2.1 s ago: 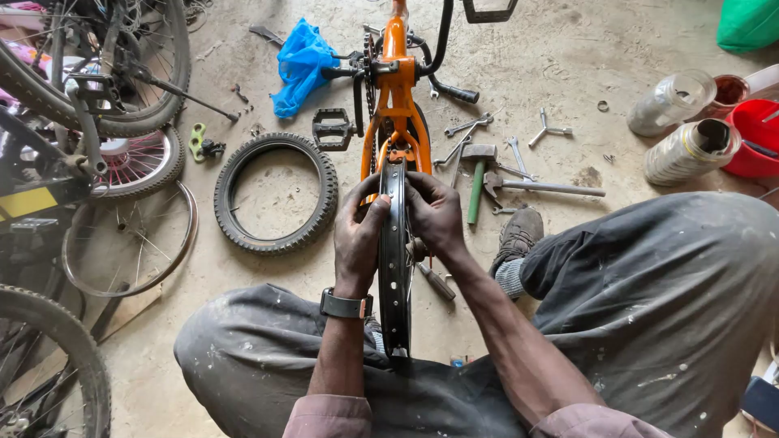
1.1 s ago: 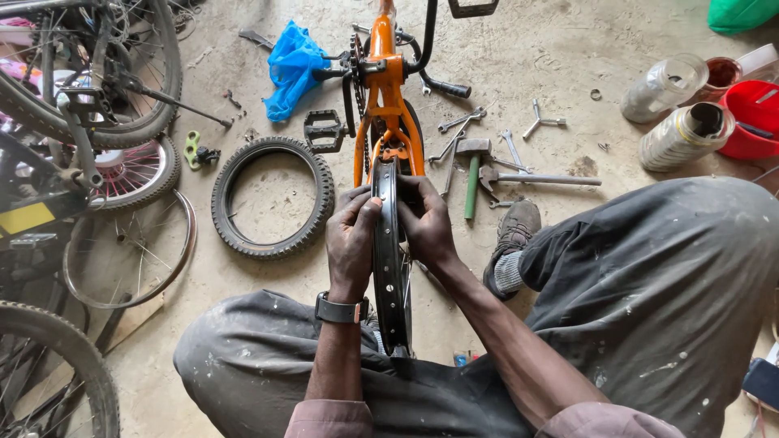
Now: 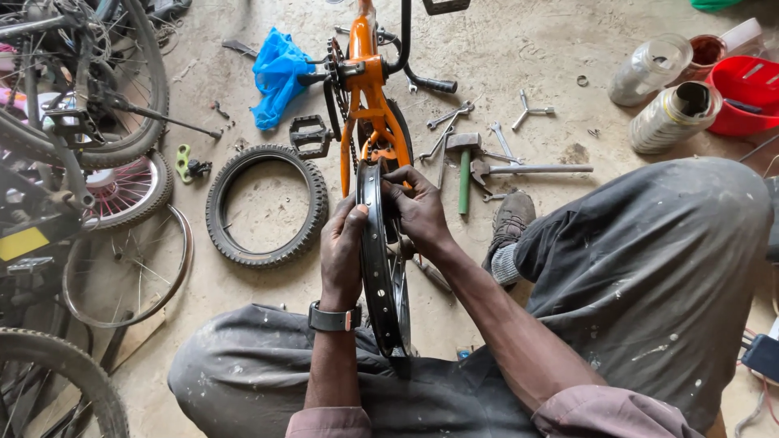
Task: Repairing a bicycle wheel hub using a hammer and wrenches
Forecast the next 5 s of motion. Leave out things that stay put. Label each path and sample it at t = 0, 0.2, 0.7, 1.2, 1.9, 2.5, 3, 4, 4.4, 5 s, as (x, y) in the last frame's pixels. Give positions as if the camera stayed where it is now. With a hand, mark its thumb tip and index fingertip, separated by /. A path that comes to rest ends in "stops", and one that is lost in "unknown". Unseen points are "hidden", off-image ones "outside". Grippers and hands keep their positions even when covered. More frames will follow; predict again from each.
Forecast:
black spoked bicycle wheel rim: (385, 258) (385, 258) (384, 256) (387, 254) (386, 246) (392, 249) (384, 250) (393, 249) (383, 235) (388, 271)
round metal spoke wrench: hidden hidden hidden (420, 164) (393, 175) hidden hidden hidden hidden hidden
left hand: (364, 212)/(370, 192) (364, 211)/(372, 194) (368, 215)/(374, 199) (362, 204)/(367, 187) (361, 239)/(357, 210) (376, 251)/(368, 218) (377, 249)/(369, 219) (365, 260)/(355, 233) unknown
right hand: (381, 182)/(382, 181) (377, 181)/(378, 180) (385, 182)/(381, 178) (426, 157)/(421, 158) (400, 173)/(395, 167) (391, 174)/(387, 163) (389, 181)/(382, 174) (392, 190)/(377, 179) (385, 206)/(375, 202) (391, 193)/(378, 198)

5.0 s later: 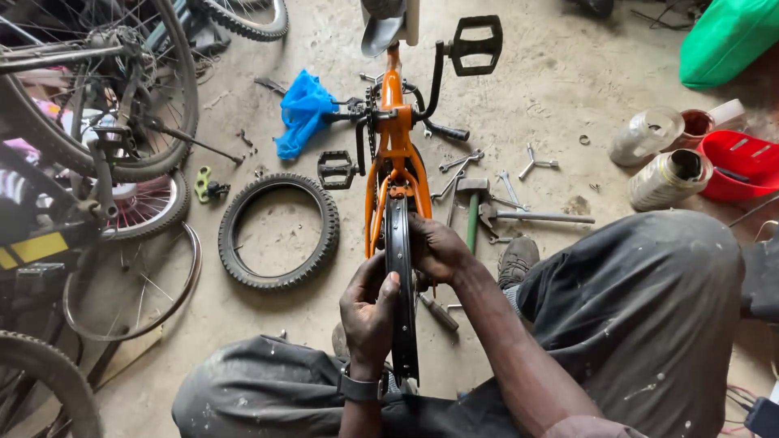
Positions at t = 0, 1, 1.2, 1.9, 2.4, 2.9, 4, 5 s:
left hand: (394, 282)/(389, 256) (391, 276)/(387, 250) (388, 246)/(385, 230) (397, 243)/(390, 223) (391, 223)/(394, 216) (391, 254)/(392, 235) (395, 276)/(396, 276) (398, 264)/(389, 236)
right hand: (408, 218)/(395, 222) (411, 232)/(403, 233) (452, 202)/(436, 202) (480, 189)/(463, 195) (482, 191)/(463, 195) (474, 192)/(457, 197) stops

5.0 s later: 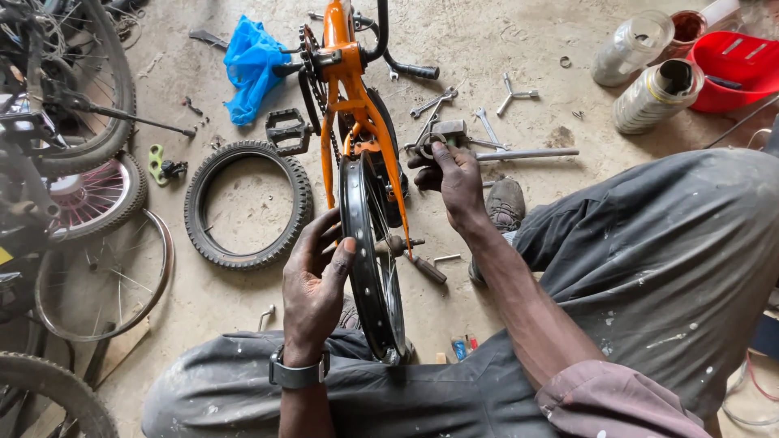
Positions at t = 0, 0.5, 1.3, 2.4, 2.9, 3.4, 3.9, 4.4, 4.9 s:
round metal spoke wrench: (432, 146) (428, 153) (405, 189) (413, 164) hidden hidden hidden (397, 188) (376, 191)
left hand: (355, 242)/(342, 211) (355, 242)/(349, 214) (350, 245)/(343, 213) (361, 266)/(362, 242) (329, 252)/(346, 238) (359, 248)/(341, 201) (365, 253)/(348, 200) (361, 258)/(341, 203) (346, 255)/(336, 201)
right hand: (438, 143)/(421, 150) (432, 147)/(420, 151) (408, 183)/(401, 177) (413, 162)/(409, 160) (378, 193)/(373, 168) (369, 214)/(362, 171) (370, 209)/(360, 176) (396, 183)/(376, 171) (383, 205)/(366, 192)

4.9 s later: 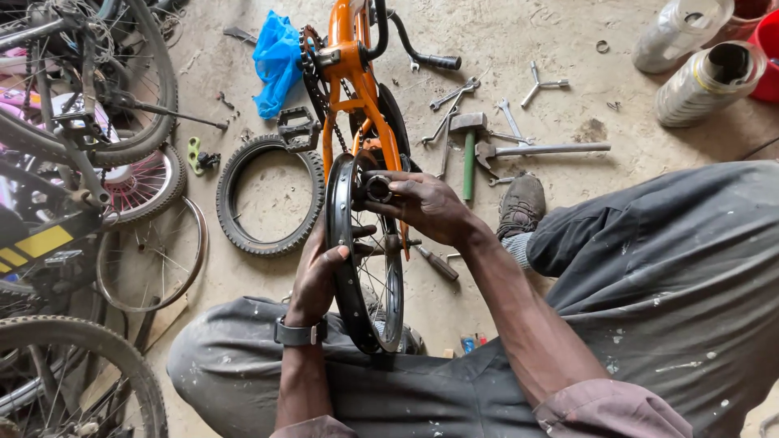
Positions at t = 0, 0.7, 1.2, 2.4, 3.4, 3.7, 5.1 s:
black spoked bicycle wheel rim: (364, 253) (359, 255) (351, 261) (350, 262) (360, 248) (366, 244) (371, 255)
round metal spoke wrench: (379, 187) (393, 185) (388, 179) (377, 189) (356, 181) (359, 180) hidden
left hand: (343, 252)/(339, 197) (342, 248)/(335, 194) (343, 254)/(333, 197) (343, 258)/(333, 194) (339, 235)/(336, 190) (329, 210)/(335, 192) (345, 213)/(356, 204)
right hand: (384, 201)/(369, 188) (396, 177)/(377, 164) (403, 161)/(370, 170) (394, 181)/(369, 174) (356, 187)/(354, 170) (360, 191)/(362, 174) (366, 187)/(373, 174)

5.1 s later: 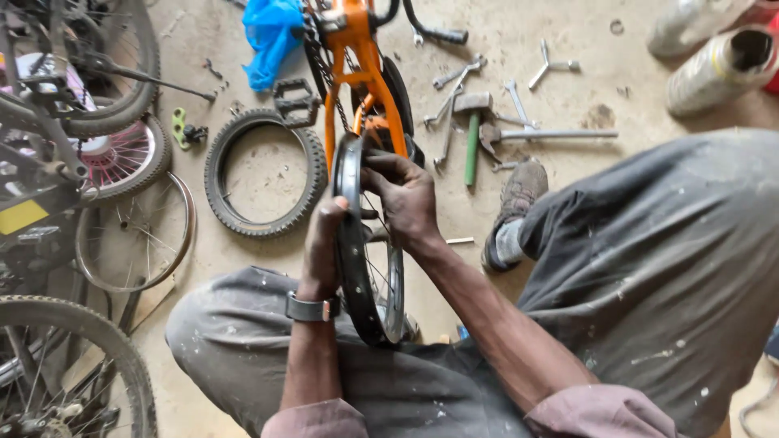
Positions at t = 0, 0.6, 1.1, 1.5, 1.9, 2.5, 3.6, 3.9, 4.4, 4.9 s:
black spoked bicycle wheel rim: (368, 241) (366, 252) (379, 180) (376, 193) (363, 255) (356, 257) (342, 253) (350, 247) stops
round metal spoke wrench: hidden hidden hidden hidden hidden (389, 132) (434, 110) stops
left hand: (340, 197)/(351, 188) (345, 216)/(334, 173) (371, 185)/(366, 148) (363, 202)/(370, 164) (344, 213)/(335, 176) (342, 209)/(345, 192) (283, 185)/(312, 193) (292, 196)/(313, 194) (324, 200)/(333, 173) (293, 303)/(328, 281)
right hand: (362, 170)/(369, 155) (355, 180)/(366, 180) (392, 176)/(388, 163) (380, 179)/(382, 151) (353, 177)/(362, 164) (392, 131)/(399, 134) (444, 104)/(448, 110) (439, 105)/(443, 112) (442, 103)/(446, 109) (440, 110)/(441, 110)

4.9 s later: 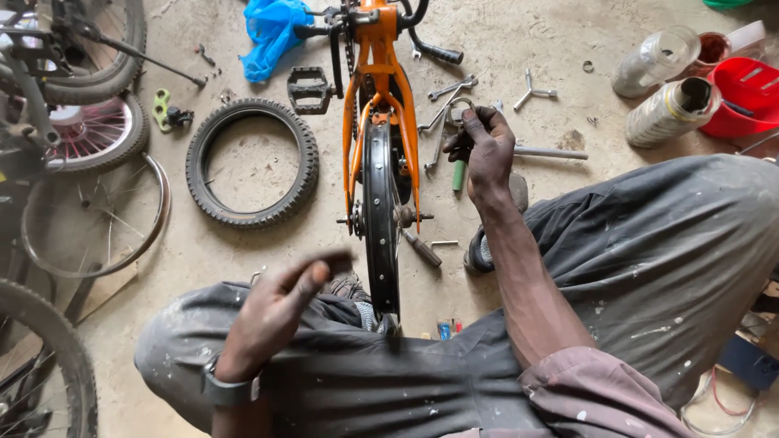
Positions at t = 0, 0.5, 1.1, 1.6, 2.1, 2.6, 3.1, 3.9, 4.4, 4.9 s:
black spoked bicycle wheel rim: (381, 225) (400, 219) (389, 219) stops
round metal spoke wrench: (460, 112) (464, 122) (439, 129) (439, 133) (440, 138) (446, 135) stops
left hand: (328, 275)/(352, 260) (375, 198)/(380, 170) (377, 205)/(382, 187) (379, 219)/(384, 198) (383, 257)/(381, 228) (385, 285)/(384, 253) (388, 314)/(387, 290) (396, 278)/(365, 233) (378, 236)/(372, 213) (385, 288)/(382, 270)
right hand: (467, 113)/(466, 114) (467, 114)/(464, 121) (445, 129)/(442, 131) (441, 132)/(435, 130) (440, 138)/(436, 130) (444, 135)/(446, 122) (446, 132)/(462, 114) (453, 133)/(451, 122) (444, 133)/(475, 115) (447, 136)/(446, 124)

